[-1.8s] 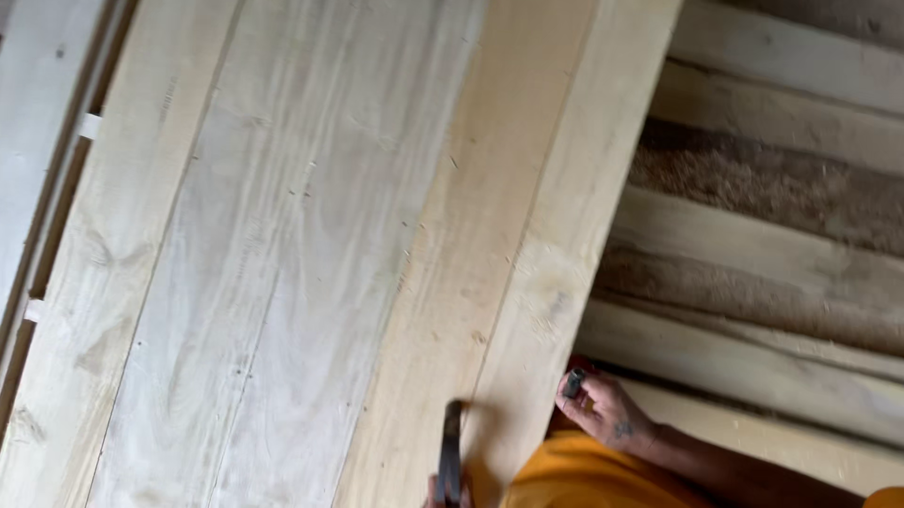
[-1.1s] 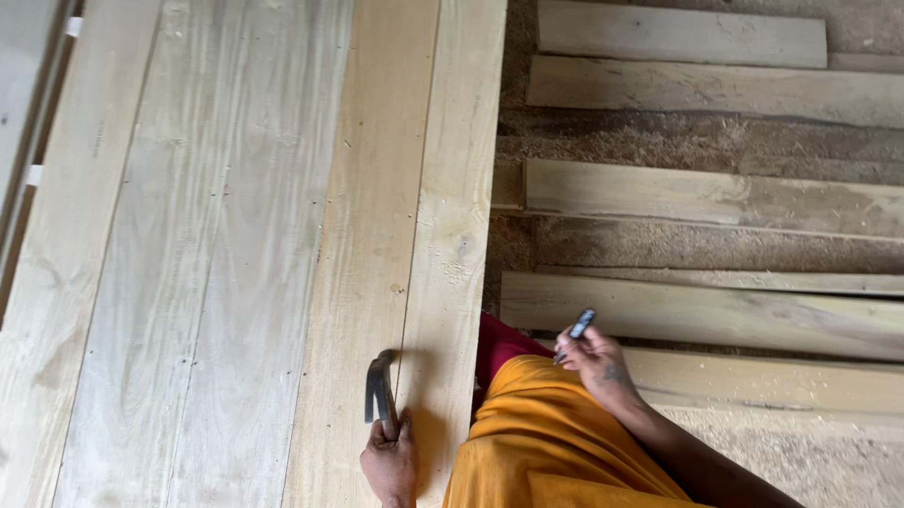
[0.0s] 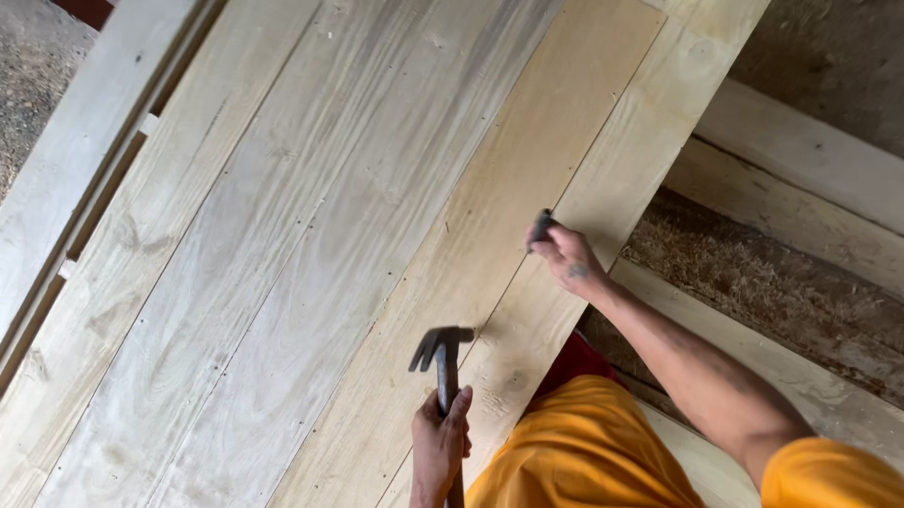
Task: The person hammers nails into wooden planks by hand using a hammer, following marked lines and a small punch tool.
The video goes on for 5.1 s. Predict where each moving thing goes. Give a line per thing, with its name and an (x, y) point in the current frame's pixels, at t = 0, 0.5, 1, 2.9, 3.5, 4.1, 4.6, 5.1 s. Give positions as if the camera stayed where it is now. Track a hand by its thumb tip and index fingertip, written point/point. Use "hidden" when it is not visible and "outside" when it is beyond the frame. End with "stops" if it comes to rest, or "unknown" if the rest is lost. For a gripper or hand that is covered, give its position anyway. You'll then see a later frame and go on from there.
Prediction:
claw hammer with wooden handle: (448, 378) (438, 291) (470, 264) (532, 133) (568, 87) (625, 30) (602, 67) (445, 183)
small dark metal nail punch: (540, 230) (513, 234) (520, 234) (565, 152) (623, 47) (611, 73) (612, 70) (481, 99)
left hand: (465, 391)/(462, 412) (465, 305)/(467, 322) (496, 286)/(493, 306) (620, 106)/(602, 137) (595, 113)/(582, 136) (641, 49)/(621, 67) (617, 95)/(604, 109) (475, 186)/(464, 189)
right hand: (533, 243)/(529, 243) (520, 237)/(515, 234) (523, 234)/(513, 226) (566, 157)/(562, 147) (620, 59)/(617, 60) (616, 81)/(612, 76) (613, 76)/(610, 67) (495, 102)/(483, 95)

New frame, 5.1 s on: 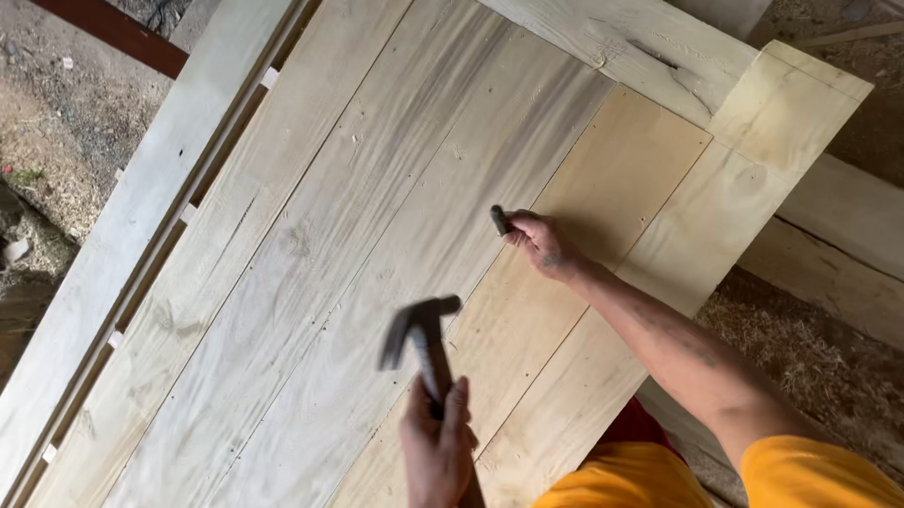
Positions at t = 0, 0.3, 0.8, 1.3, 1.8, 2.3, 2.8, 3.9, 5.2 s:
claw hammer with wooden handle: (434, 367) (133, 457) (395, 276) (457, 316) (297, 276) (393, 290) (427, 326) (334, 206) (103, 210)
small dark metal nail punch: (501, 222) (502, 229) (501, 239) (515, 224) (490, 224) (480, 238) (504, 212) (409, 167) (390, 165)
left hand: (462, 378)/(454, 370) (286, 382)/(289, 382) (429, 307)/(428, 309) (481, 334)/(471, 350) (367, 331)/(370, 338) (422, 326)/(420, 339) (454, 343)/(453, 358) (357, 230)/(307, 189) (286, 228)/(265, 226)
right hand: (516, 226)/(504, 219) (511, 239)/(505, 229) (514, 241)/(500, 233) (515, 227)/(509, 225) (496, 230)/(488, 223) (494, 239)/(481, 231) (505, 216)/(500, 211) (427, 176)/(404, 169) (402, 171)/(387, 162)

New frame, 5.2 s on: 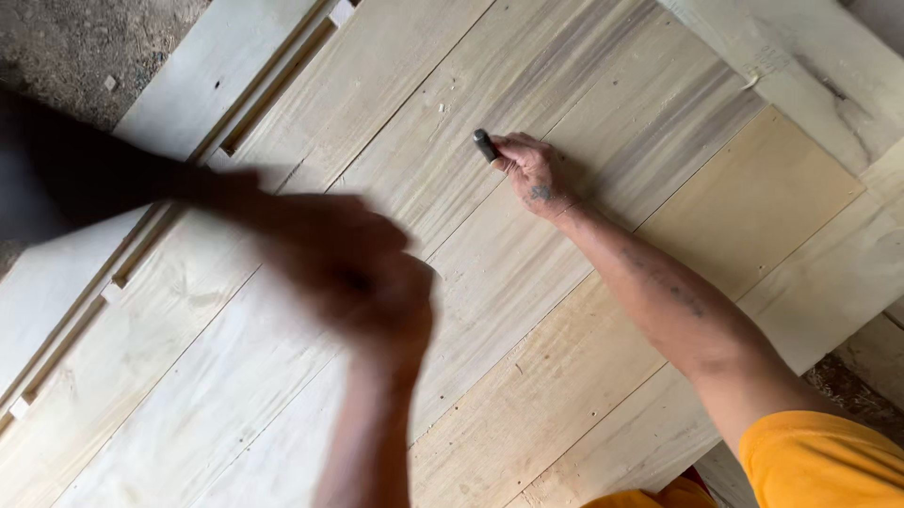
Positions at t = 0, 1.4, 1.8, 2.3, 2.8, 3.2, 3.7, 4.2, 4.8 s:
claw hammer with wooden handle: (184, 183) (199, 83) (349, 82) (351, 58) (436, 279) (464, 154) outside outside (522, 273)
small dark metal nail punch: (486, 147) (405, 59) (408, 67) (404, 62) outside outside outside outside outside
left hand: (425, 240)/(394, 232) (263, 183)/(152, 126) (370, 135)/(316, 65) (379, 124)/(319, 56) (457, 308)/(422, 278) (474, 195)/(443, 159) outside outside (531, 307)/(501, 275)
right hand: (497, 157)/(485, 143) (414, 73)/(398, 54) (418, 78)/(399, 61) (419, 79)/(401, 64) outside outside outside outside outside

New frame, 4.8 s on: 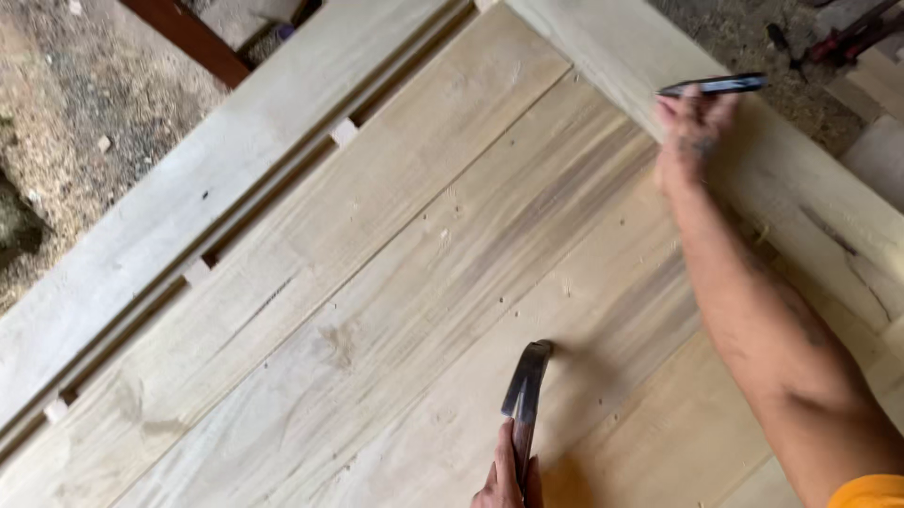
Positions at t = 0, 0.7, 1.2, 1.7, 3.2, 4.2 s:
claw hammer with wooden handle: (524, 416) (598, 276) (662, 182) (615, 301) (725, 243) (549, 499)
small dark metal nail punch: (713, 86) (676, 144) (669, 139) (681, 153) hidden (840, 246)
left hand: (533, 458)/(500, 419) (600, 360)/(555, 296) (648, 253)/(621, 237) (623, 350)/(598, 355) (719, 314)/(683, 302) outside
right hand: (696, 89)/(741, 81) (678, 151)/(669, 144) (671, 165)/(661, 146) (681, 157)/(672, 149) (708, 166)/(702, 147) (819, 248)/(821, 237)

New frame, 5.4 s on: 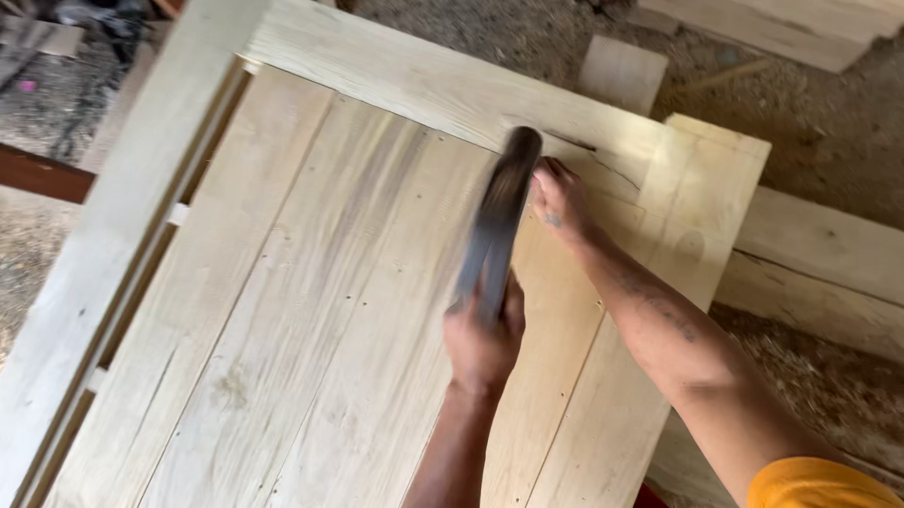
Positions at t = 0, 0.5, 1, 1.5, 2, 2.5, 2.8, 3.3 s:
claw hammer with wooden handle: (501, 219) (494, 411) (472, 310) (520, 256) (500, 381) (528, 401) (551, 225) (596, 179)
small dark metal nail punch: hidden (583, 156) (560, 171) (556, 193) (636, 178) (659, 200) (637, 196) (639, 201)
left hand: (512, 275)/(502, 266) (507, 449)/(494, 465) (499, 383)/(493, 407) (548, 305)/(530, 315) (515, 431)/(507, 445) (545, 454)/(506, 406) (613, 379)/(504, 311) (648, 306)/(617, 330)
right hand: (541, 177)/(529, 162) (572, 162)/(570, 160) (567, 192)/(557, 169) (564, 206)/(556, 184) (621, 185)/(620, 177) (657, 206)/(650, 202) (643, 209)/(641, 192) (644, 212)/(645, 202)

